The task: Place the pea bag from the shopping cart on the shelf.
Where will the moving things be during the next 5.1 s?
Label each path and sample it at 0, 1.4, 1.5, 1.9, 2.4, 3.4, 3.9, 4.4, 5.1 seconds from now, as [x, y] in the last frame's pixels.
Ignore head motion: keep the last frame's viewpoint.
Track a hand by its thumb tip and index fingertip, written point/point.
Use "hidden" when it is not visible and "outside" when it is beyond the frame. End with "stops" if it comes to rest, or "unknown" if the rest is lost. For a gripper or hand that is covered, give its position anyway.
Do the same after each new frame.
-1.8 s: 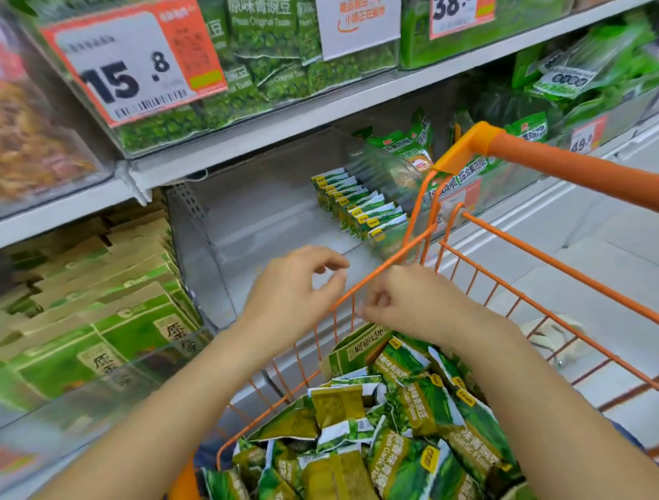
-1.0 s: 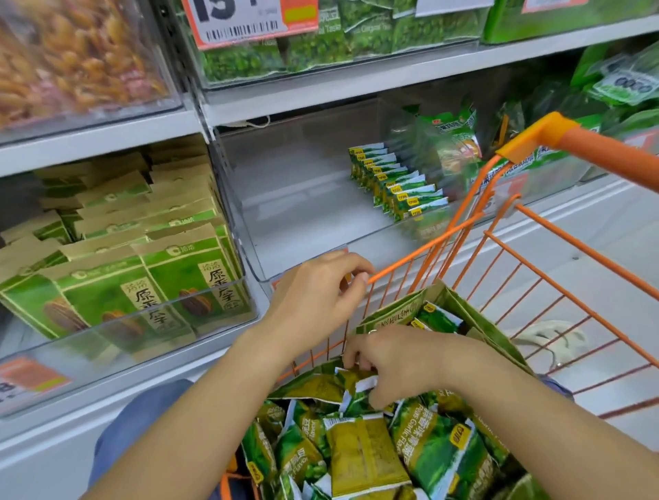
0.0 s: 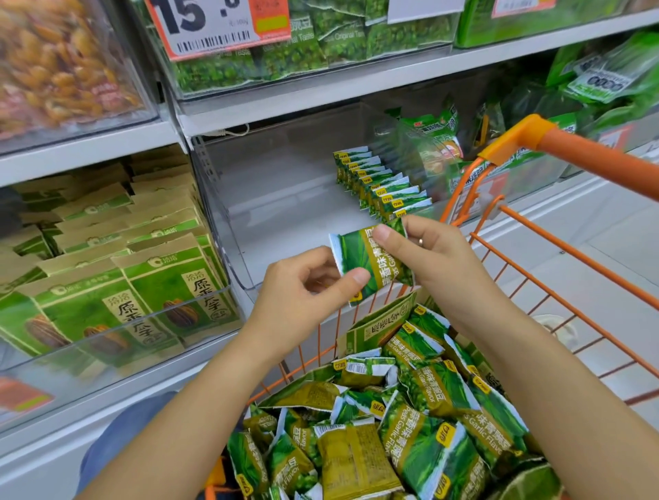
green garlic pea bag: [371, 260] [415, 214] [414, 217] [409, 215] [410, 214] [415, 216] [421, 211] stops
left hand: [366, 269]/[358, 273] [420, 209]/[407, 211] [422, 213]/[409, 210] [419, 213]/[411, 209] [411, 185]/[403, 193] [417, 211]/[412, 210] [402, 183]/[391, 189] [346, 164]/[373, 183] [394, 249]/[393, 233]
right hand: [368, 226]/[403, 262] [380, 259]/[378, 246] [380, 259]/[377, 246] [379, 259]/[377, 248] [381, 259]/[376, 248] [378, 262]/[374, 249] [379, 262]/[375, 249] [379, 263]/[374, 250] [381, 298]/[405, 296]

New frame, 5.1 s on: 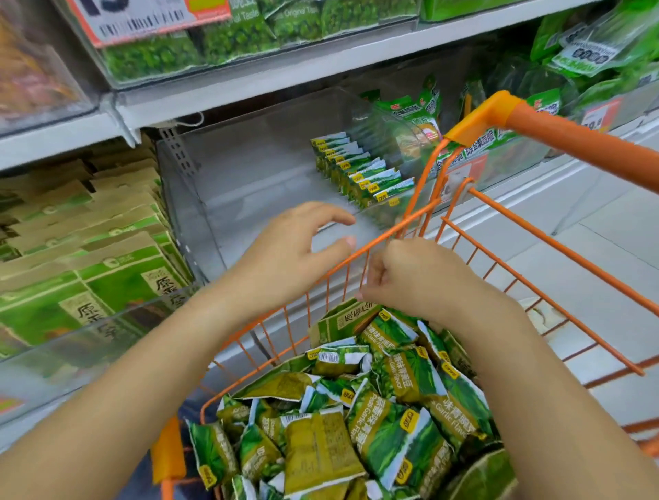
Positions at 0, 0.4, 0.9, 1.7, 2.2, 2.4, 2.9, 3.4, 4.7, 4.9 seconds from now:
green garlic pea bag: [409, 375] [420, 381] [333, 304] [303, 171] [301, 159] [300, 161] [295, 154] stops
green garlic pea bag: [340, 360] [340, 360] [340, 360] [340, 360] [340, 360] [340, 360] [340, 360] [336, 359] [283, 228] [289, 178]
left hand: [357, 240]/[360, 223] [331, 297]/[340, 272] [320, 279]/[317, 287] [303, 160]/[291, 174] [295, 160]/[287, 166] [297, 154]/[285, 168] [329, 235]/[328, 231] [290, 262]/[301, 251] [297, 249]/[295, 234] [296, 197]/[292, 190]
right hand: [350, 290]/[375, 287] [390, 398]/[413, 358] [321, 302]/[324, 288] [333, 212]/[349, 216] [350, 210]/[351, 221] [351, 211]/[349, 220] [328, 260]/[343, 265] [340, 351]/[348, 343] [304, 204]/[299, 219] [328, 192]/[328, 212]

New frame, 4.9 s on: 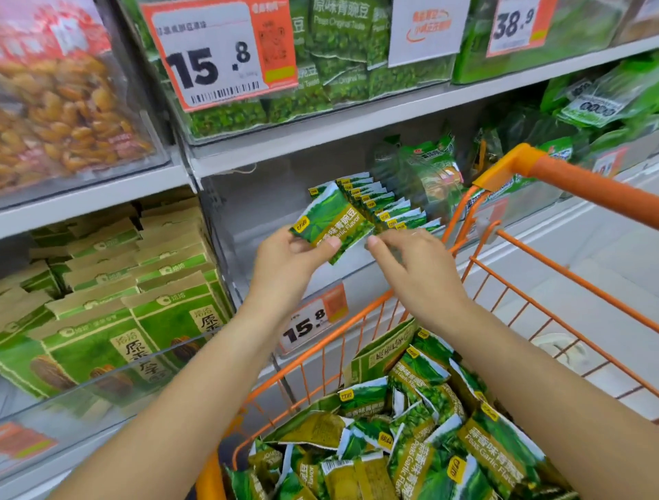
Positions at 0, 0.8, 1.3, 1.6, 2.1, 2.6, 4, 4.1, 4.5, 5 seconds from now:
green garlic pea bag: [333, 222] [329, 201] [327, 196] stops
green garlic pea bag: hidden hidden hidden hidden [321, 372] [318, 320] [334, 209] [337, 209] [332, 203] [332, 203]
left hand: [339, 239]/[334, 232] [328, 212]/[315, 216] [351, 247]/[345, 226] [313, 328]/[320, 309] [285, 313]/[297, 304] [306, 322]/[304, 313] [335, 205]/[314, 202] [324, 194]/[306, 188] [363, 315]/[356, 284] [353, 320]/[356, 302]
right hand: [369, 235]/[365, 252] [388, 264]/[374, 261] [351, 263]/[350, 273] [315, 400]/[325, 384] [312, 363]/[323, 375] [320, 336]/[315, 311] [371, 273]/[363, 264] [369, 274]/[362, 255] [386, 310]/[397, 314] [377, 392]/[383, 374]

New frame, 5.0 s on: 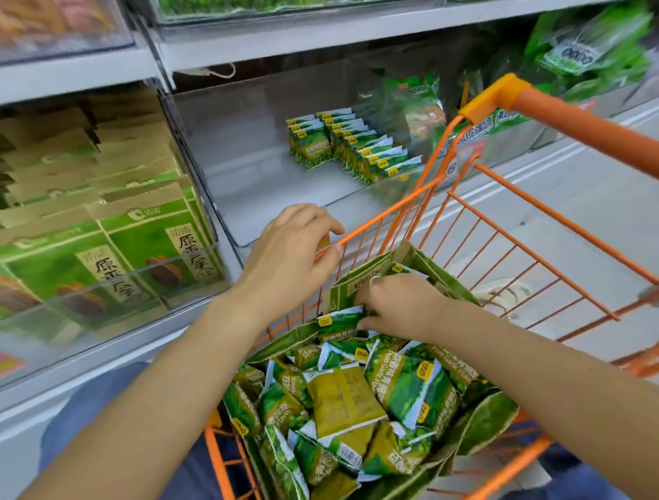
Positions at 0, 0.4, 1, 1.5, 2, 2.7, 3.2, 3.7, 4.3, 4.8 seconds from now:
green garlic pea bag: [342, 324] [347, 247] [312, 155] [316, 153] [329, 151] [321, 142] stops
green garlic pea bag: [393, 299] [393, 299] [393, 299] [393, 299] [393, 299] [384, 302] [379, 266] [359, 197] [326, 144] [323, 155]
left hand: [338, 244]/[339, 230] [317, 192]/[325, 179] [322, 150]/[314, 148] [323, 150]/[303, 146] [332, 123]/[328, 118] [334, 222]/[336, 196] [344, 204]/[347, 202] [354, 201]/[348, 193] [333, 152]/[326, 144] [324, 160]/[304, 153]
right hand: [355, 317]/[360, 303] [373, 229]/[376, 232] [387, 193]/[384, 206] [381, 190]/[376, 201] [367, 193]/[366, 205] [374, 310]/[407, 302] [381, 256]/[404, 249] [360, 226]/[352, 199] [372, 206]/[372, 206] [377, 202]/[375, 225]

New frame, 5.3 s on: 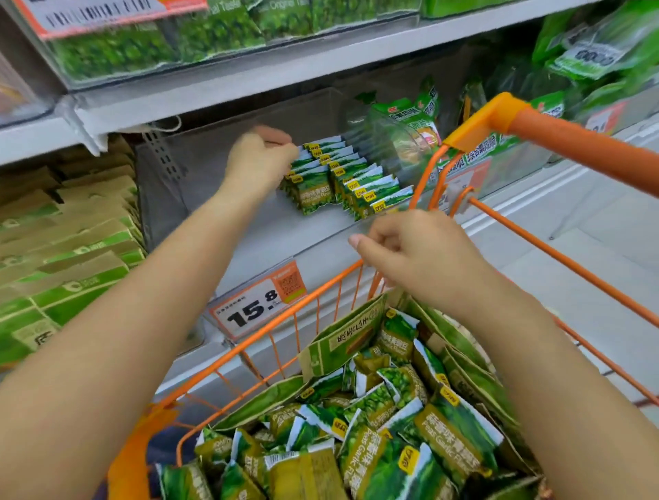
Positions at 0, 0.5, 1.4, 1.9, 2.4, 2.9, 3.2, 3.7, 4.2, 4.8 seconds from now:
green garlic pea bag: [396, 333] [396, 333] [307, 244] [312, 187] [316, 195] [323, 196] [309, 224] stops
green garlic pea bag: hidden hidden hidden hidden hidden hidden hidden hidden [338, 302] [312, 286]
left hand: [294, 149]/[293, 143] [288, 263]/[300, 253] [307, 247]/[301, 236] [317, 185]/[301, 194] [314, 195]/[298, 200] [324, 204]/[304, 210] [316, 251]/[313, 244] [289, 283]/[299, 283] [350, 320]/[336, 267] [320, 282]/[311, 271]
right hand: [348, 233]/[374, 264] [394, 313]/[421, 319] [342, 218]/[348, 228] [341, 258]/[348, 263] [339, 250]/[341, 247] [334, 260]/[335, 249] [328, 312]/[366, 321] [412, 364]/[444, 370] [334, 263]/[346, 294] [319, 278]/[310, 270]

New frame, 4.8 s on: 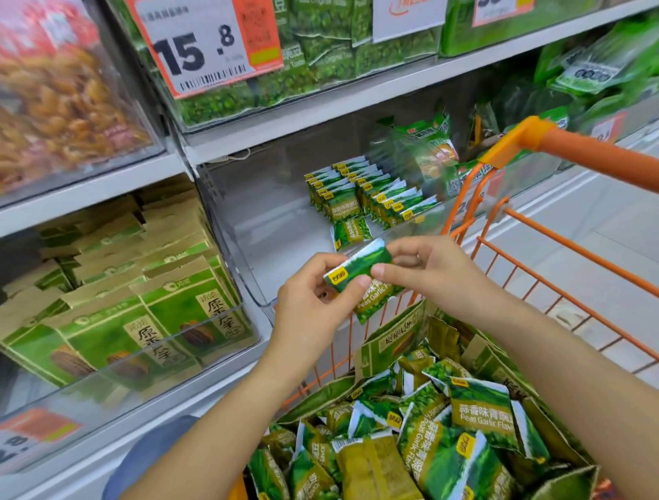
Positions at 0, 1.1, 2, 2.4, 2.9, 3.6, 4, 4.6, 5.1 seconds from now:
green garlic pea bag: [351, 232] [354, 226] [354, 209] [355, 209] [353, 205] [351, 200] stops
green garlic pea bag: [364, 279] [418, 223] [411, 236] [407, 233] [377, 193] [359, 214] stops
green garlic pea bag: [483, 412] [483, 412] [483, 412] [483, 412] [483, 412] [483, 412] [483, 412] [449, 387] [408, 283]
left hand: [372, 275]/[364, 267] [355, 241]/[338, 241] [350, 204]/[333, 194] [346, 198]/[326, 184] [374, 199]/[369, 198] [354, 213]/[339, 210] [347, 224]/[353, 224] [346, 276]/[353, 275] [400, 283]/[387, 277]
right hand: [370, 273]/[362, 266] [419, 207]/[439, 193] [413, 221]/[419, 213] [412, 218]/[428, 204] [415, 217]/[417, 199] [403, 247]/[395, 256] [397, 302]/[414, 314] [433, 370]/[435, 366] [392, 254]/[394, 256]

